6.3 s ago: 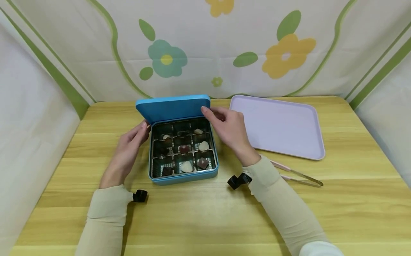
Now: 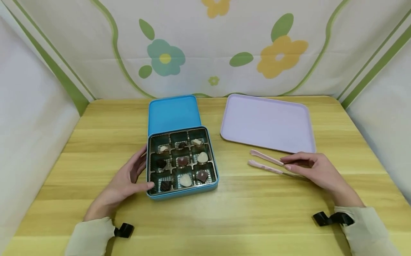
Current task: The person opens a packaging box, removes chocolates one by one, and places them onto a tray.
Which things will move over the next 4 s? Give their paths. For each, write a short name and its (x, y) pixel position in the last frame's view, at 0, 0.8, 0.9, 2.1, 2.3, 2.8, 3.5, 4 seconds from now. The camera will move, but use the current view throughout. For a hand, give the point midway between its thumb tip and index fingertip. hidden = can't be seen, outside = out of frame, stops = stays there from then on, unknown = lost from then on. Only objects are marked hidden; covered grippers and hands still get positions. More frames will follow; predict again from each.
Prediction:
pink-tipped metal tongs: (281, 167) (279, 168) (279, 169) (274, 169) (274, 168) (273, 166) (234, 133) (215, 135)
left hand: (149, 164) (151, 173) stops
right hand: (286, 164) (281, 170) (279, 171) (274, 170) (274, 170) (274, 168) (235, 136) (215, 136)

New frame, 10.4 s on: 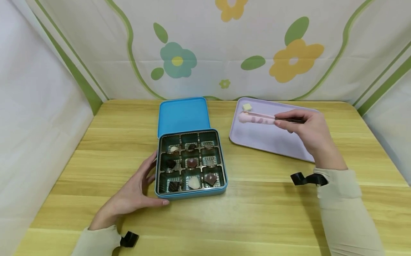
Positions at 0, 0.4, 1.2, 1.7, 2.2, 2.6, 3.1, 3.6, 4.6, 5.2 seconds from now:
pink-tipped metal tongs: (274, 119) (275, 121) (276, 122) (273, 120) (271, 121) (270, 120) (269, 121) (274, 123) (243, 161) (232, 170)
right hand: (276, 118) (276, 120) (276, 121) (274, 121) (272, 121) (272, 121) (271, 121) (276, 122) (245, 163) (230, 173)

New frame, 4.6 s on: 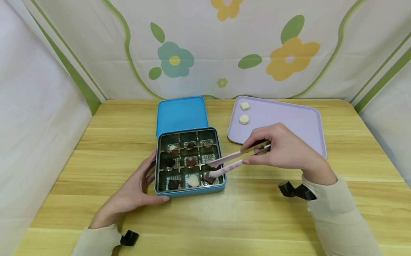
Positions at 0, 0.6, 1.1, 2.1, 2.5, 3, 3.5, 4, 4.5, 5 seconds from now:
pink-tipped metal tongs: (241, 158) (230, 167) (235, 160) (281, 133) (272, 134) (273, 132) (274, 132) (279, 127) (260, 136) (231, 151)
brown square chocolate: (209, 178) (209, 178) (211, 172) (250, 135) (245, 134) stops
right hand: (243, 160) (229, 170) (237, 161) (286, 132) (274, 133) (274, 132) (277, 131) (282, 127) (264, 136) (233, 152)

